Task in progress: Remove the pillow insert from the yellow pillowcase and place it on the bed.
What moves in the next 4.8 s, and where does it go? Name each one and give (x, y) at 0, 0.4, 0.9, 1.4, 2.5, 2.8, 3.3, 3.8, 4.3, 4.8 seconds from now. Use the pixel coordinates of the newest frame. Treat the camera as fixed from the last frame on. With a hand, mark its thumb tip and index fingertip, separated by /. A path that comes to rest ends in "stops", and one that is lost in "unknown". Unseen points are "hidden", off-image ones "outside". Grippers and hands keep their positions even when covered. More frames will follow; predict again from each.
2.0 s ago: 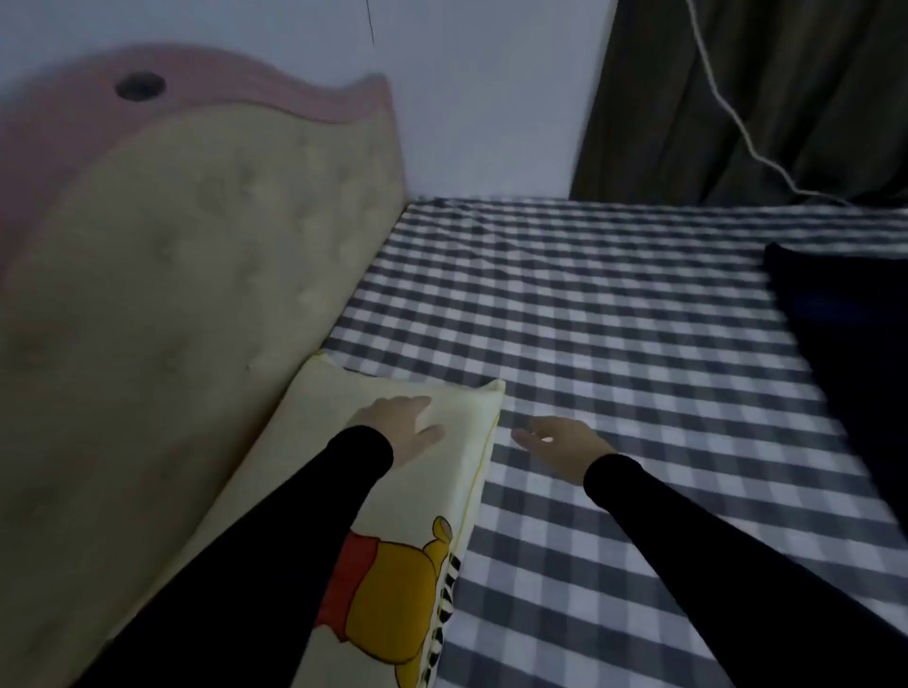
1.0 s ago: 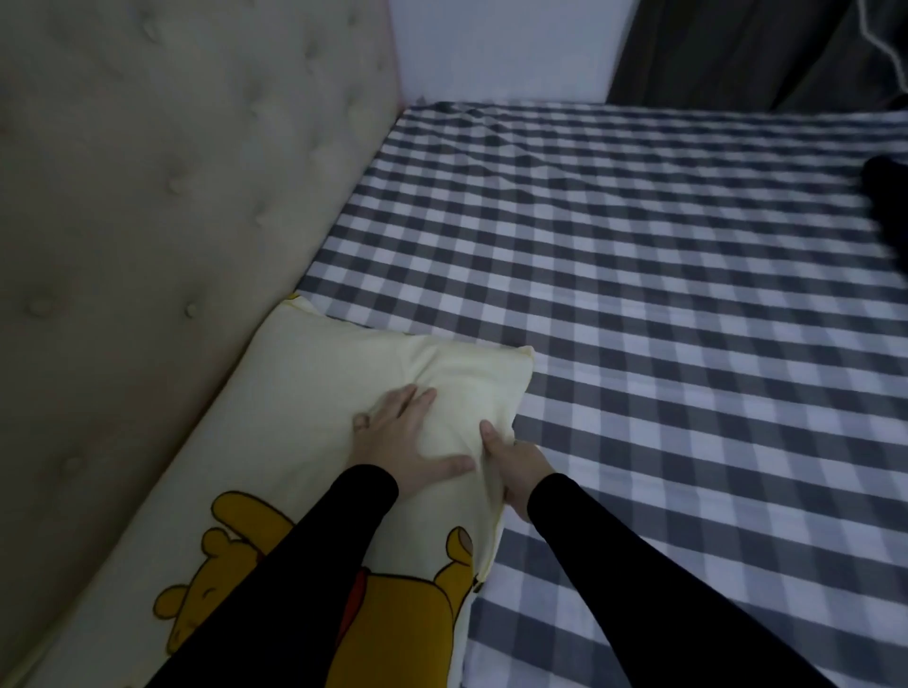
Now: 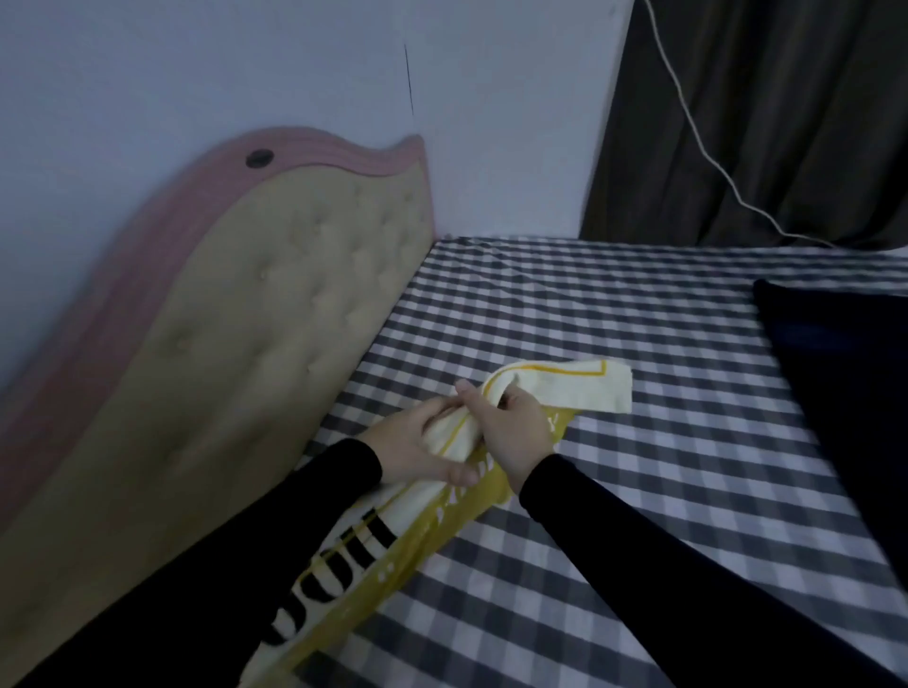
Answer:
yellow Pooh pillowcase: (404, 525) (365, 524) (359, 477) (395, 521) outside outside (402, 651) (478, 634) (463, 627) (520, 654)
white pillow insert: hidden hidden hidden hidden hidden hidden (704, 632) (691, 599) (687, 610) (667, 593)
left hand: (478, 481)/(471, 402) (462, 469)/(443, 406) (512, 449)/(494, 367) (515, 494)/(510, 443) (541, 646)/(507, 597) (550, 614)/(531, 559) (665, 632)/(662, 546) (721, 594)/(692, 528) (733, 607)/(689, 520) (687, 538)/(647, 506)
right hand: (460, 378)/(471, 416) (483, 433)/(491, 401) (501, 389)/(512, 356) (533, 423)/(528, 420) (613, 640)/(627, 584) (675, 566)/(688, 575) (729, 569)/(735, 591) (722, 533)/(724, 510) (711, 519)/(706, 539) (697, 515)/(679, 524)

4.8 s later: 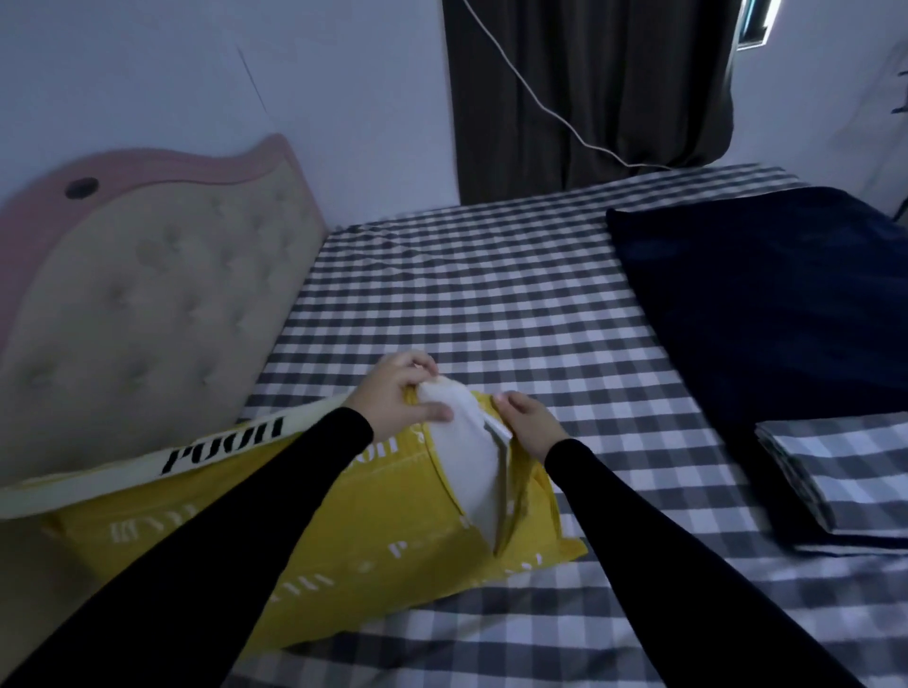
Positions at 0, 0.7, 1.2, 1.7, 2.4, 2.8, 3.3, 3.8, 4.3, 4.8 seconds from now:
yellow Pooh pillowcase: (333, 525) (319, 520) (347, 539) (323, 504) (289, 503) (281, 518) (270, 501) (324, 439) (405, 475) (382, 512)
white pillow insert: (468, 461) (346, 402) (358, 407) (345, 354) (301, 367) (316, 391) (295, 346) (292, 212) (273, 286) (207, 405)
left hand: (458, 413)/(440, 400) (383, 320)/(364, 281) (348, 351)/(344, 318) (390, 376)/(373, 347) (307, 272)/(279, 323) (322, 389)/(340, 348) (347, 373)/(293, 362) (321, 133)/(231, 185) (232, 229)/(269, 267) (288, 324)/(287, 313)
right hand: (492, 401)/(485, 412) (388, 265)/(376, 306) (397, 326)/(442, 303) (361, 389)/(398, 385) (392, 348)/(381, 352) (389, 349)/(371, 357) (318, 422)/(357, 367) (446, 207)/(422, 221) (298, 328)/(330, 249) (250, 386)/(293, 322)

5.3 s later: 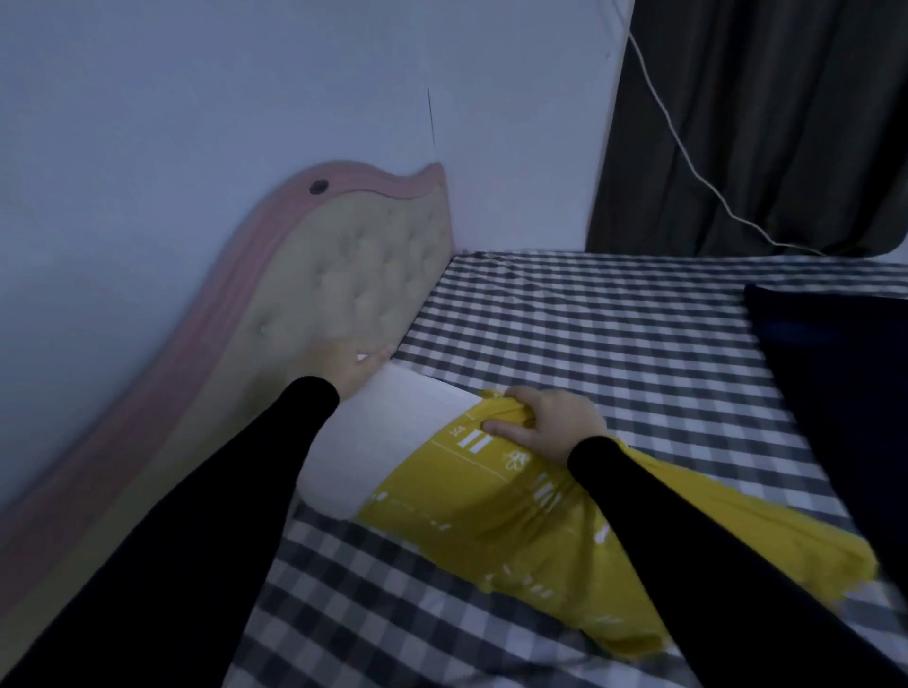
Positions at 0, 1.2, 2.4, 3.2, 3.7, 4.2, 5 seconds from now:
yellow Pooh pillowcase: (567, 525) (557, 507) (550, 495) (541, 466) (524, 469) (519, 468) (556, 481)
white pillow insert: (376, 433) (334, 450) (345, 473) (365, 450) (379, 448) (385, 451) (406, 480)
left hand: (393, 348)/(371, 365) (430, 414)/(415, 438) (424, 436)/(413, 435) (418, 424)/(411, 407) (390, 499)/(374, 490) (384, 482)/(341, 496) (394, 487)/(339, 493)
right hand: (487, 422)/(508, 386) (499, 448)/(526, 418) (460, 457)/(488, 425) (473, 444)/(489, 426) (438, 548)/(447, 510) (452, 509)/(464, 516) (477, 624)/(484, 529)

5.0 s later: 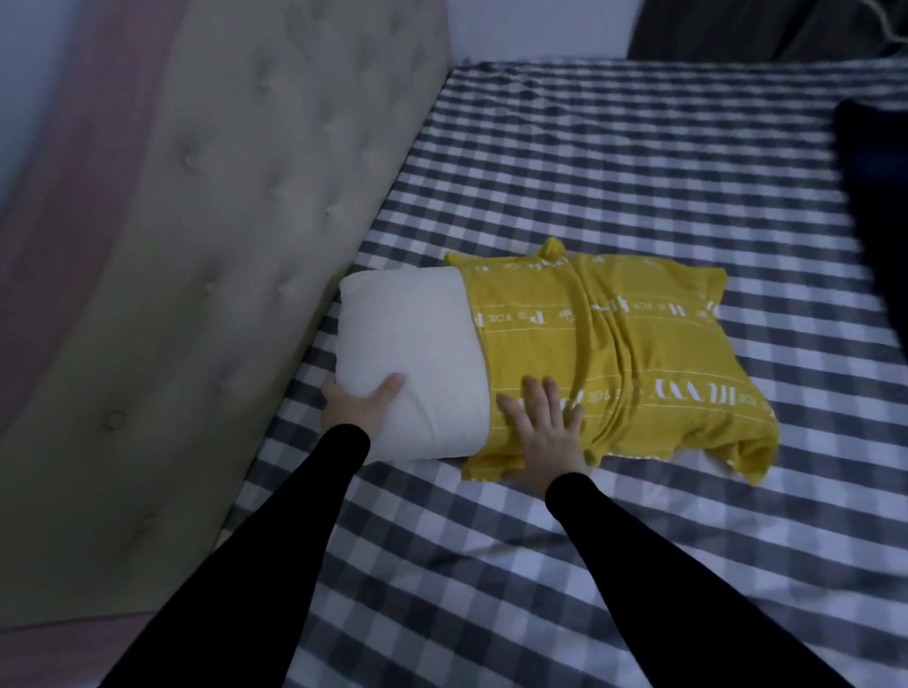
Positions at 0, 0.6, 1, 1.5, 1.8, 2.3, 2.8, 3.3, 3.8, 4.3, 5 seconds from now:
yellow Pooh pillowcase: (603, 362) (653, 319) (636, 251) (630, 264) (660, 280) (641, 333) (648, 347) (658, 370) (632, 363) (633, 369) (669, 418)
white pillow insert: (414, 362) (419, 327) (409, 360) (422, 364) (441, 365) (390, 374) (369, 383) (394, 381) (370, 372) (366, 368) (392, 376)
left hand: (399, 372)/(333, 378) (461, 369)/(454, 315) (445, 305)/(422, 271) (484, 301)/(438, 277) (479, 307)/(451, 308) (407, 318)/(398, 273) (512, 339)/(488, 299) (465, 325)/(451, 319) (561, 325)/(519, 285) (543, 312)/(495, 328) (570, 309)/(524, 291)
right hand: (504, 513)/(509, 414) (535, 325)/(513, 303) (509, 274)/(511, 231) (490, 289)/(504, 246) (544, 299)/(569, 269) (524, 305)/(561, 259) (547, 331)/(568, 290) (627, 337)/(648, 276) (622, 298)/(656, 264) (685, 269)/(690, 291) (707, 317)/(720, 319)

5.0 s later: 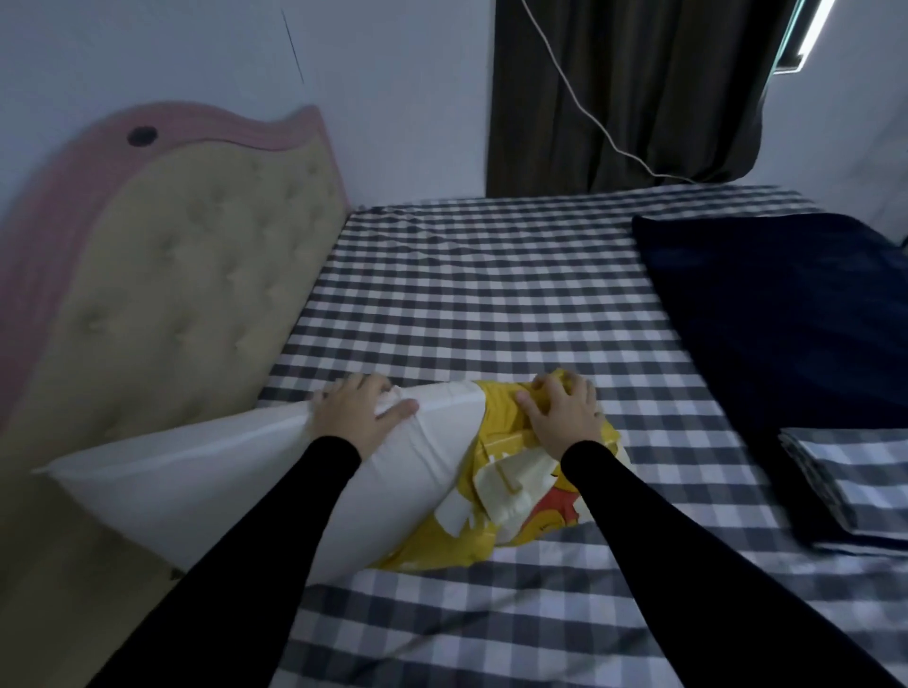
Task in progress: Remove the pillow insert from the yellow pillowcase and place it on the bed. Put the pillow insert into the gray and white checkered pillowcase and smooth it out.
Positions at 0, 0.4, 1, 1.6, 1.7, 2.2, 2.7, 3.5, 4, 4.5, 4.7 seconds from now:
yellow Pooh pillowcase: (518, 475) (523, 481) (526, 481) (533, 491) (531, 492) (523, 485) stops
white pillow insert: (277, 482) (280, 496) (292, 491) (317, 497) (318, 497) (347, 471) (325, 485) (302, 461) (297, 514) (279, 456) (279, 456)
left hand: (417, 402)/(387, 393) (488, 417)/(454, 411) (446, 392)/(414, 406) (523, 420)/(484, 402) (516, 415)/(480, 406) (416, 426)/(379, 388) (385, 449)/(359, 420) (240, 376)/(209, 371) (307, 495)/(294, 455) (298, 487)/(298, 461) (351, 478)/(351, 453)
right hand: (518, 392)/(534, 391) (522, 400)/(535, 401) (542, 394)/(556, 397) (546, 409)/(552, 425) (548, 409)/(553, 425) (486, 415)/(508, 393) (457, 431)/(518, 411) (390, 382)/(427, 418) (305, 515)/(329, 451) (339, 503)/(358, 455) (418, 496)/(432, 459)

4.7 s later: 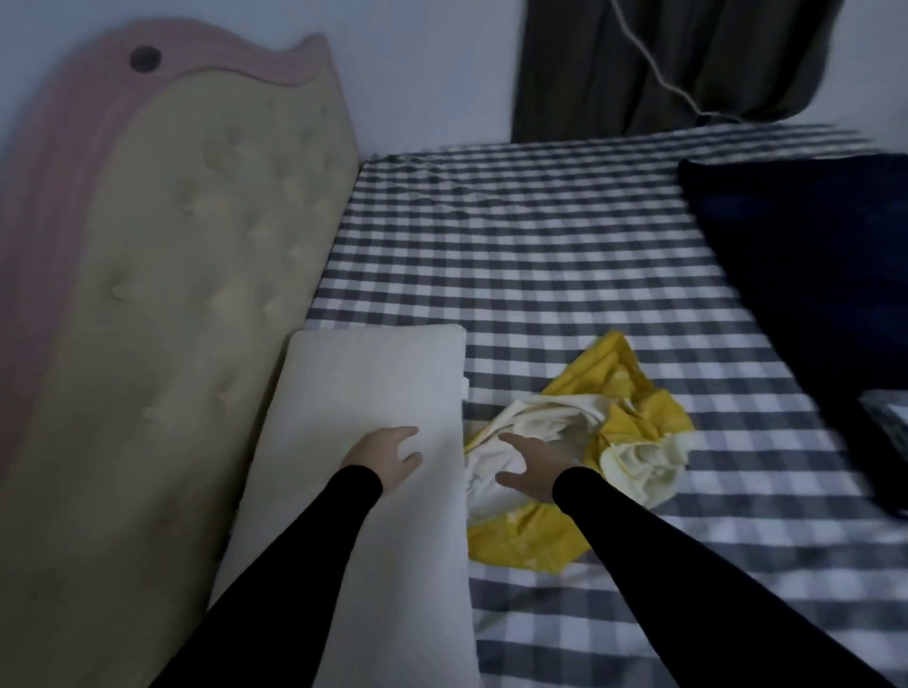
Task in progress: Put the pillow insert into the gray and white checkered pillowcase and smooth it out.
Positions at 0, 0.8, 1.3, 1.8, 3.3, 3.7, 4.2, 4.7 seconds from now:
gray and white checkered pillowcase: (888, 418) (888, 418) (897, 455) (895, 452) (570, 348) (564, 402) (581, 416) (603, 380)
left hand: (419, 456)/(413, 428) outside outside outside (743, 293)/(788, 248) (696, 286)/(744, 218) (737, 390)/(666, 382) (818, 181)/(768, 256)
right hand: (494, 474)/(502, 432) outside outside outside (779, 355)/(749, 302) (695, 359)/(670, 352) (744, 330)/(745, 369) (848, 189)/(821, 195)

